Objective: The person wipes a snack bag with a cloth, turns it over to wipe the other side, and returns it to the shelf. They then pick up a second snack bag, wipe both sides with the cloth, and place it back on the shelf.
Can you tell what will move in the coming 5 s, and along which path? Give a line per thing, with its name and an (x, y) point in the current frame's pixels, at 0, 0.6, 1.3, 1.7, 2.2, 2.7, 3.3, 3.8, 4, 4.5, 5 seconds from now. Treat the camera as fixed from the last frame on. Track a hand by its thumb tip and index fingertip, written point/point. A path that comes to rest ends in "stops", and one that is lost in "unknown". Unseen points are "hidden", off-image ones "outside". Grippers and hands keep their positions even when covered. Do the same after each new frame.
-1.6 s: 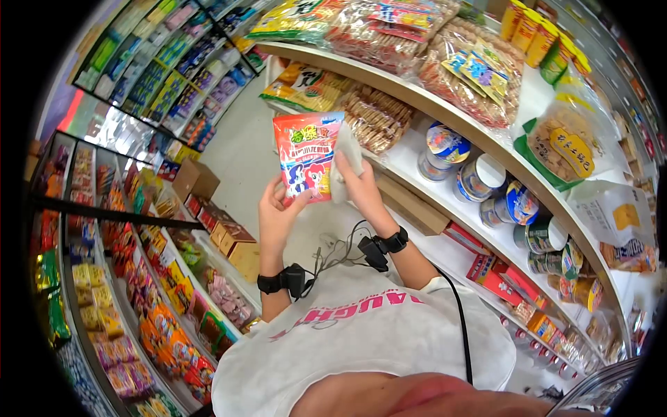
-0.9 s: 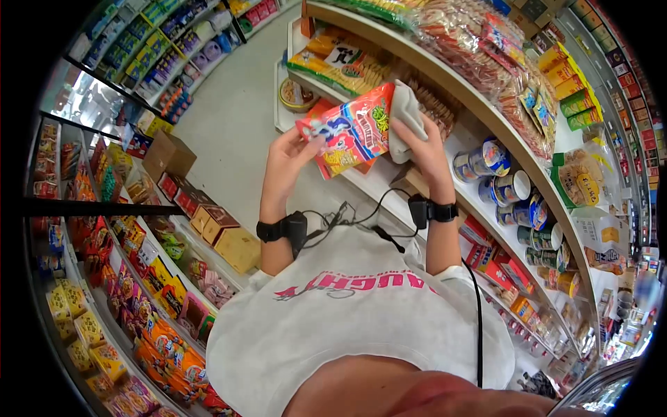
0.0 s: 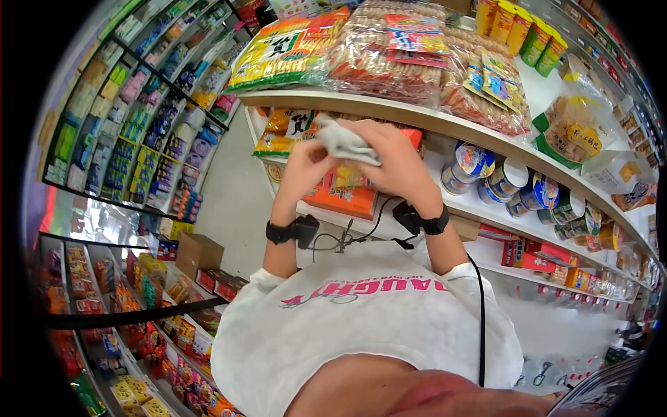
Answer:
grey cleaning cloth: (346, 142) (474, 65) (423, 41) (445, 59) (337, 120) (353, 401) outside outside outside outside outside
red cartoon pony snack bag: (354, 172) (365, 34) (388, 30) (401, 47) stops
left hand: (341, 153)/(343, 148) (375, 38)/(361, 24) (405, 45)/(383, 20) (343, 95)/(334, 84) (287, 342)/(274, 332) outside outside outside outside outside outside
right hand: (357, 154)/(352, 121) (469, 66)/(466, 61) (426, 52)/(431, 29) (436, 64)/(448, 48) (354, 120)/(345, 100) (344, 409)/(338, 404) outside outside outside outside outside

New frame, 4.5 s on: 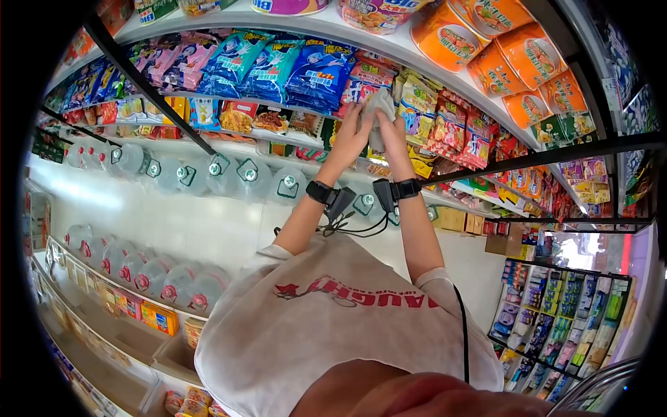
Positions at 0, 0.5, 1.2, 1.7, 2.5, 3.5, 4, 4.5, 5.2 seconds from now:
grey cleaning cloth: (378, 113) (382, 104) (420, 174) (485, 232) (484, 288) (502, 293) (491, 288) (501, 316) (478, 379)
red cartoon pony snack bag: (362, 93) (366, 88) (385, 120) (457, 202) (456, 273) (482, 273) (478, 271) (498, 306) (469, 360)
left hand: (369, 116)/(361, 104) (366, 113)/(360, 105) (387, 120)/(388, 111) (470, 216)/(472, 208) (478, 282)/(476, 271) (503, 267)/(503, 266) (504, 249)/(505, 236) (511, 309)/(506, 310) (492, 361)/(481, 362)
right hand: (380, 109)/(378, 106) (379, 108)/(381, 102) (417, 186)/(427, 164) (480, 240)/(491, 225) (488, 287)/(485, 279) (503, 288)/(503, 284) (486, 282)/(490, 280) (494, 311)/(512, 311) (484, 379)/(484, 372)

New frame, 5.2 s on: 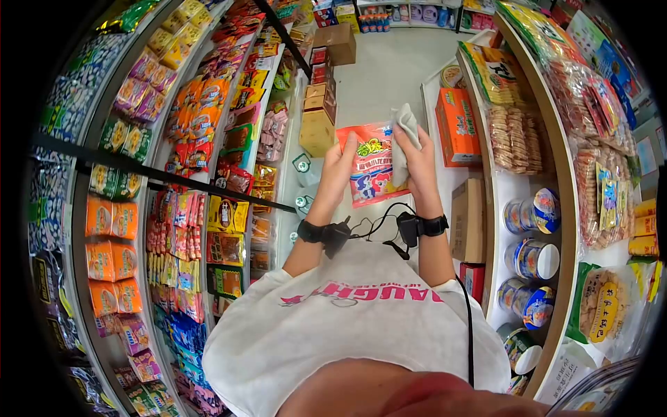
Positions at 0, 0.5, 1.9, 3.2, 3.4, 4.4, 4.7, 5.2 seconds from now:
grey cleaning cloth: (404, 136) (427, 125) (401, 73) (546, 88) (561, 92) (566, 79) (564, 76) (564, 61)
red cartoon pony snack bag: (372, 163) (392, 96) (365, 29) (539, 44) (552, 48) (581, 40) (588, 67) (584, 55)
left hand: (350, 133)/(363, 147) (371, 74)/(386, 85) (365, 37)/(381, 44) (520, 47)/(522, 44) (529, 54)/(530, 49) (559, 33)/(554, 28) (572, 64)/(568, 50) (481, 31)/(483, 34)
right hand: (398, 128)/(393, 124) (420, 121)/(416, 117) (413, 59)/(411, 66) (535, 76)/(536, 81) (550, 76)/(552, 82) (561, 86)/(574, 71) (557, 81)/(570, 68) (554, 58)/(569, 52)

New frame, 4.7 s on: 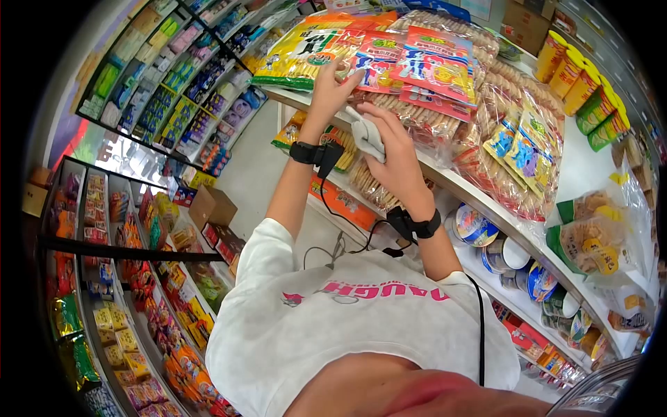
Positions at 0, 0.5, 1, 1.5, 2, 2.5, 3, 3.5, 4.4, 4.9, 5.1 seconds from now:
grey cleaning cloth: (367, 137) (349, 112) (235, 381) outside outside outside outside outside outside outside outside
red cartoon pony snack bag: (377, 63) (360, 63) hidden hidden hidden hidden hidden hidden hidden hidden hidden
left hand: (360, 73)/(342, 58) (260, 195)/(266, 187) (244, 396)/(238, 388) outside outside outside outside outside outside outside outside
right hand: (366, 151)/(363, 116) (338, 122)/(343, 88) (229, 382)/(226, 370) outside outside outside outside outside outside outside outside

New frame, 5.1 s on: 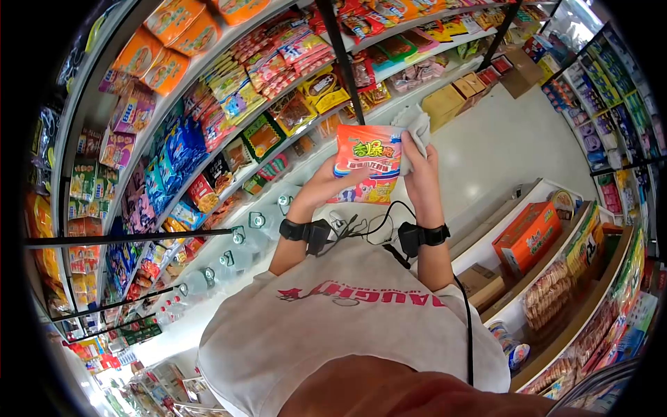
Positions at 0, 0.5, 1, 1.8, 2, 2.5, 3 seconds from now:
grey cleaning cloth: (414, 130) (451, 137) (434, 110) (399, 111) (416, 124) (356, 94) (376, 106)
red cartoon pony snack bag: (367, 164) (415, 158) (403, 147) (368, 88) (386, 96) (354, 76) (343, 85)
left hand: (367, 168)/(370, 151) (426, 164)/(430, 132) (405, 125)/(417, 118) (342, 69)/(364, 70) (351, 82)/(357, 76) (329, 74)/(362, 75) (330, 77)/(346, 73)
right hand: (406, 136)/(402, 128) (439, 144)/(443, 129) (415, 114)/(426, 107) (382, 112)/(388, 114) (396, 131)/(404, 128) (342, 105)/(362, 85) (364, 103)/(372, 106)

